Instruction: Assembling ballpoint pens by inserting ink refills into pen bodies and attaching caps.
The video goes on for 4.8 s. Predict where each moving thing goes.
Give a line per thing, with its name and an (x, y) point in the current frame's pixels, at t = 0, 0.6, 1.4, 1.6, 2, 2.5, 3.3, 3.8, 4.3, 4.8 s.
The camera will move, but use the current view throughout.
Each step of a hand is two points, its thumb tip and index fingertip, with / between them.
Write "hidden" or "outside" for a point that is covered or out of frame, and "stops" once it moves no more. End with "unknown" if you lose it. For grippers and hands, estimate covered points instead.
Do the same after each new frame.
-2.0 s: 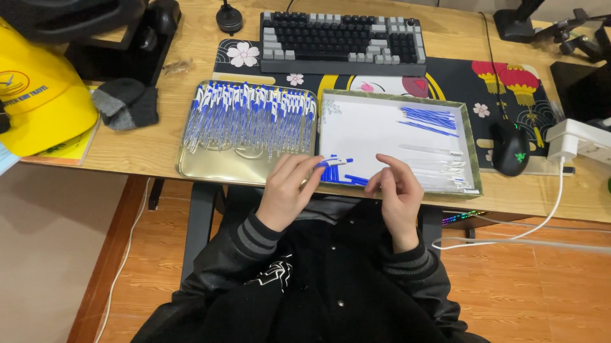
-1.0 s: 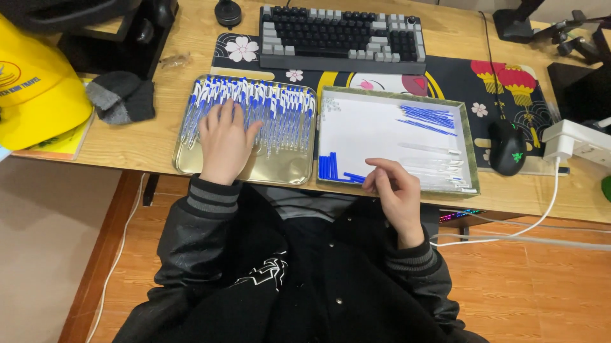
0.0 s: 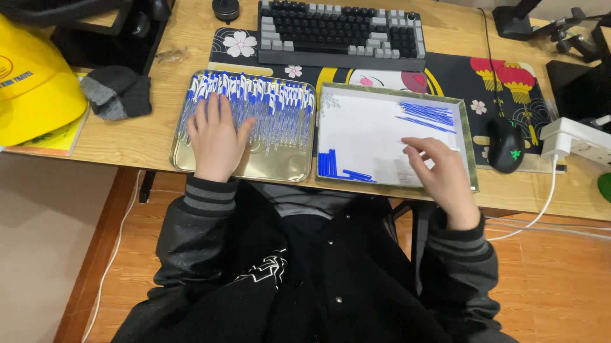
clear pen barrel with white clip: hidden hidden (417, 151) (359, 172) (273, 140) (269, 137) (257, 148) (287, 170) (296, 173) (298, 171)
left hand: (255, 119)/(226, 100) (258, 126)/(244, 104) (264, 129)/(262, 108) (317, 179)/(318, 146) (271, 145)/(262, 133) (262, 143)/(254, 133) (256, 143)/(255, 132) (307, 169)/(315, 158) (318, 174)/(321, 170) (317, 171)/(322, 161)
right hand: (410, 150)/(401, 141) (432, 157)/(428, 150) (406, 151)/(408, 143) (355, 178)/(362, 167) (368, 121)/(362, 110) (328, 121)/(324, 114) (349, 125)/(347, 126) (328, 146)/(322, 137) (320, 173)/(317, 169) (323, 169)/(316, 162)

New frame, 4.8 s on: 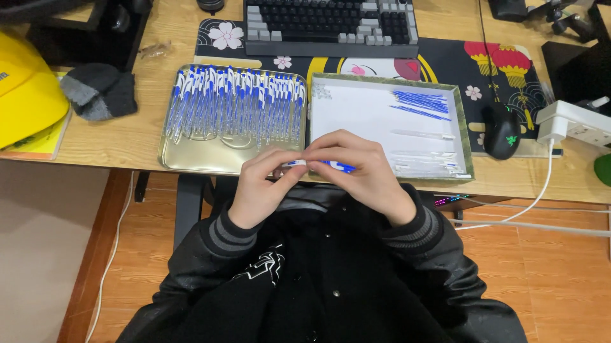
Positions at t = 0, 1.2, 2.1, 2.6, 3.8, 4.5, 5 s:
clear pen barrel with white clip: (286, 166) (273, 158) (287, 172) (287, 170) stops
left hand: (306, 165)/(310, 154) (291, 153)/(297, 141) (314, 167)/(318, 159) (311, 166)/(316, 160) (302, 157)/(305, 149) (307, 161)/(309, 152) (307, 159)/(315, 152)
right hand: (310, 163)/(302, 156) (419, 92)/(417, 88) (326, 163)/(319, 159) (330, 156)/(326, 147) (329, 151)/(329, 146) (332, 149)/(336, 134) (338, 141)/(331, 127)

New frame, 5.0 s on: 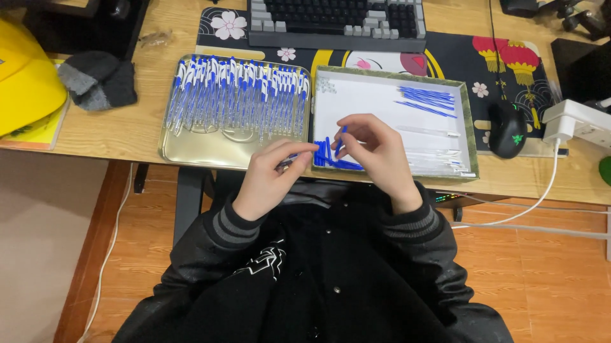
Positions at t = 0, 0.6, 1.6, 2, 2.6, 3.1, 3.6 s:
clear pen barrel with white clip: (286, 162) (290, 166) (292, 164) (297, 167) (296, 163) (305, 160) (309, 159)
blue plastic pen cap: (342, 139) (330, 161) (331, 154) (331, 152) (329, 154) (325, 152) (322, 155)
right hand: (343, 137)/(336, 122) (325, 165)/(320, 159) (326, 155)/(323, 150) (325, 153)/(323, 150) (323, 156)/(319, 151) (334, 151)/(330, 143) (323, 158)/(321, 158)

